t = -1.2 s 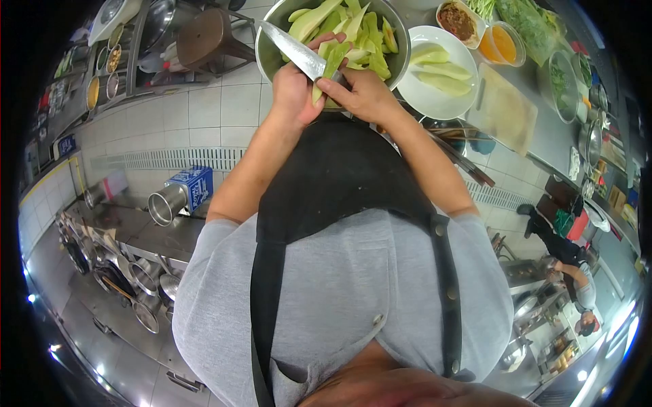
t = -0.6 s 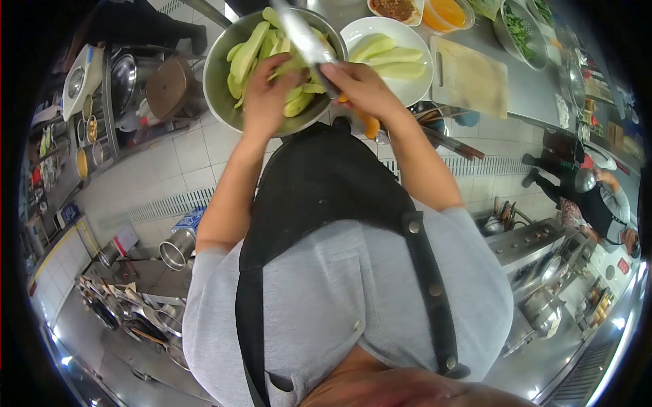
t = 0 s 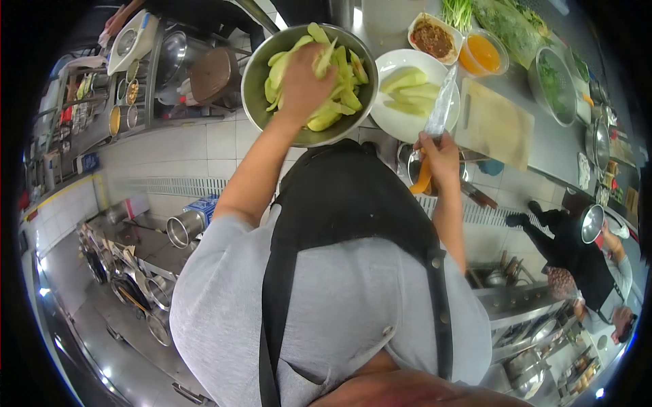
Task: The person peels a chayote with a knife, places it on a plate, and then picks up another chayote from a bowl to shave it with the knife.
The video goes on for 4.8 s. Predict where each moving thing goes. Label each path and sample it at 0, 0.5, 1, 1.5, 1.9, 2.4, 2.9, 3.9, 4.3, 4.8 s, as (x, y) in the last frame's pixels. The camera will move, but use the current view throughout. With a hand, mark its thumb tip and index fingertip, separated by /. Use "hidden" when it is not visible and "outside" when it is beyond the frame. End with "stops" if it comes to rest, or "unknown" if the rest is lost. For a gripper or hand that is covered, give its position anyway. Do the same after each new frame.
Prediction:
kitchen knife with orange handle: (437, 122) (361, 94) (328, 73) (349, 62) (320, 69) (302, 77) (306, 74) (282, 90) (282, 92) (271, 105)
pale green chayote piece: (279, 71) (277, 70) (279, 91) (290, 95) (290, 94) (278, 98) (280, 97) (281, 97) (286, 97) (267, 89)
pointed chayote core wedge: hidden hidden hidden hidden hidden hidden hidden (292, 90) (295, 92) (280, 98)
left hand: (333, 67)/(325, 44) (278, 86)/(263, 66) (260, 85)/(281, 70) (258, 80)/(301, 72) (243, 82)/(300, 72) (237, 87)/(289, 72) (237, 84)/(294, 72) (248, 80)/(292, 66) (273, 85)/(298, 71) (259, 88)/(275, 78)
right hand: (422, 132)/(423, 134) (350, 115)/(361, 105) (309, 102)/(330, 78) (319, 82)/(344, 64) (303, 99)/(321, 85) (282, 115)/(307, 88) (288, 115)/(308, 91) (275, 128)/(295, 100) (275, 133)/(299, 104) (278, 131)/(295, 120)

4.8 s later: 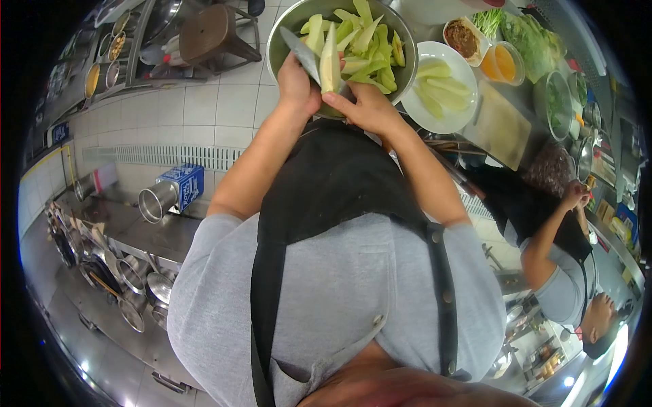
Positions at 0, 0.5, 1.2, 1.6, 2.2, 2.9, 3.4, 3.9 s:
kitchen knife with orange handle: (314, 67) (361, 49) (364, 61) (371, 62) (346, 69) (342, 61) (339, 55) (327, 50)
pale green chayote piece: (317, 49) (305, 55) (337, 70) (342, 72) (348, 76) (362, 63) (354, 58) (344, 53)
pointed chayote core wedge: (330, 61) (370, 48) (380, 40) hidden hidden hidden hidden hidden
left hand: (304, 46)/(322, 39) (291, 52)/(311, 47) (325, 50)/(346, 46) (328, 46)/(353, 45) (306, 45)/(345, 47) (298, 42)/(360, 46) (334, 42)/(359, 32) (320, 35)/(341, 24)
right hand: (324, 97)/(334, 89) (373, 70)/(390, 76) (355, 84)/(368, 68) (347, 81)/(365, 69) (336, 96)/(353, 92) (333, 98)/(347, 67) (327, 92)/(339, 67) (322, 81)/(336, 77)

